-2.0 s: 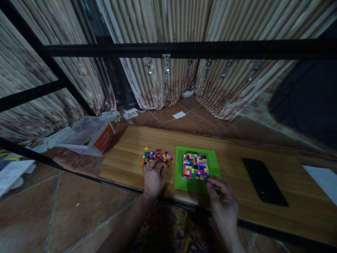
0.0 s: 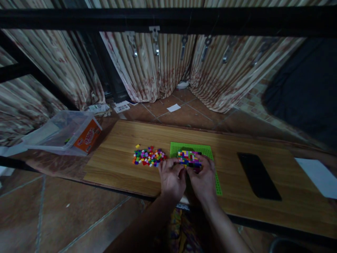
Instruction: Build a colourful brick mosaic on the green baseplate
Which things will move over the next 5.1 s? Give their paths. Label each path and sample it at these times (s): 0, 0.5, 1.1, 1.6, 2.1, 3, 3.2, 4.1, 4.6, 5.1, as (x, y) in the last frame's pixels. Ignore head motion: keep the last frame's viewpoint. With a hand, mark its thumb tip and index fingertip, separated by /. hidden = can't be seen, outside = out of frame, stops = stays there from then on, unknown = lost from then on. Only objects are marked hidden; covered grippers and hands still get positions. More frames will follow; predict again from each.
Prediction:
small yellow-orange brick: hidden hidden hidden (176, 174) (185, 178) (186, 170) (186, 168) hidden hidden hidden
left hand: (183, 169)/(185, 169) (172, 171)/(175, 168) (156, 159)/(161, 155) (173, 174)/(176, 174) (184, 181)/(187, 180) (181, 181)/(184, 170) (181, 181)/(184, 170) (175, 179)/(177, 169) (158, 170)/(159, 164) (160, 170)/(160, 167)
right hand: (190, 166)/(195, 155) (194, 168)/(202, 159) (198, 177)/(199, 171) (196, 181)/(192, 176) (189, 182)/(184, 178) (194, 169)/(194, 162) (191, 169)/(199, 157) (192, 170)/(201, 159) (198, 181)/(201, 171) (192, 184)/(191, 175)

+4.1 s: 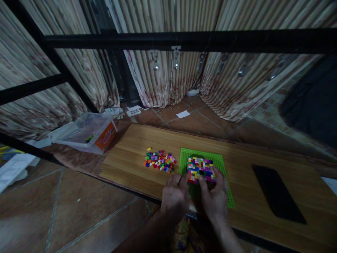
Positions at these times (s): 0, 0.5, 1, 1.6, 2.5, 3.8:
small light blue brick: hidden hidden (169, 170) (188, 184) (199, 191) (208, 186)
left hand: (185, 184)/(188, 174) (168, 173)/(170, 168) (171, 174)/(171, 171) (189, 189)/(189, 184) (164, 167)/(167, 166) (195, 177)/(196, 173)
right hand: (203, 177)/(213, 167) (209, 188)/(213, 178) (203, 191)/(202, 182) (191, 188)/(190, 186) (201, 195)/(199, 192) (211, 189)/(207, 187)

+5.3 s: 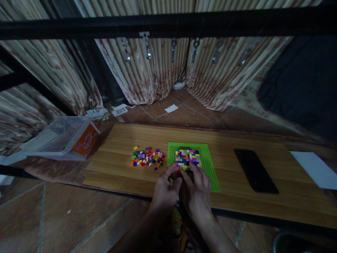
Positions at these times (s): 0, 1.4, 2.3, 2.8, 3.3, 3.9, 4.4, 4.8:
small red-orange brick: hidden hidden hidden hidden hidden (158, 169) (176, 167) (178, 165)
left hand: (180, 179)/(179, 166) (180, 174)/(177, 163) (182, 179)/(178, 165) (180, 182)/(177, 165) (156, 171)/(158, 166) (157, 171)/(159, 170) (175, 170)/(179, 172) (177, 168)/(181, 168)
right hand: (184, 182)/(181, 169) (183, 172)/(181, 165) (184, 178)/(181, 168) (186, 177)/(180, 169) (184, 194)/(179, 186) (177, 189)/(172, 182) (192, 189)/(187, 183) (195, 187)/(190, 182)

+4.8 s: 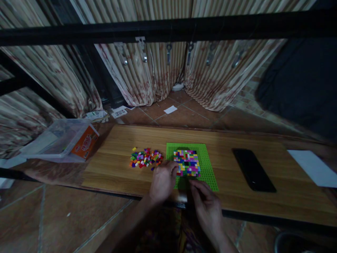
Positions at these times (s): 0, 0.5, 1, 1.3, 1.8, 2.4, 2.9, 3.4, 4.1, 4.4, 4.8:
small toy brick: hidden hidden hidden hidden hidden hidden (169, 170) (176, 166) (176, 165) (176, 166) hidden
left hand: (176, 168)/(179, 169) (174, 167)/(177, 162) (175, 166)/(175, 162) (176, 166)/(176, 162) (173, 164)/(172, 160) (151, 173)/(152, 168) (168, 171)/(170, 170) (175, 167)/(178, 166) (176, 167)/(176, 165) (175, 167)/(176, 167) (173, 169)/(175, 170)
right hand: (193, 187)/(188, 183) (197, 179)/(192, 174) (199, 176)/(194, 171) (199, 168)/(201, 160) (196, 169)/(198, 160) (205, 175)/(205, 168) (204, 175)/(203, 168) (203, 175)/(202, 169) (203, 176)/(201, 170) stops

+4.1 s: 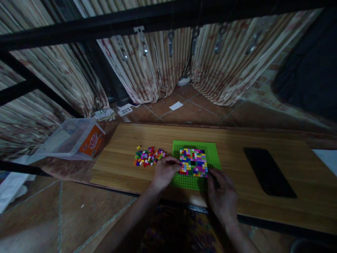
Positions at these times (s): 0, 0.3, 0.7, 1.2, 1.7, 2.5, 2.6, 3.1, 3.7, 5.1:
left hand: (181, 167)/(181, 165) (180, 167)/(181, 167) (177, 169)/(179, 170) (154, 164)/(157, 159) (177, 168)/(182, 166) (183, 170)/(186, 170) (182, 169)/(186, 170) (178, 169)/(181, 164) (182, 167)/(179, 162) (150, 167)/(154, 164)

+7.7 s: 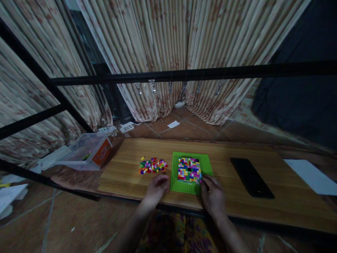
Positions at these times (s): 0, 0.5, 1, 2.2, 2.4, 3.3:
left hand: (170, 182)/(169, 179) (152, 177)/(155, 172) (155, 174)/(157, 172) (178, 175)/(179, 176) (178, 174)/(179, 176) (172, 174)/(175, 175)

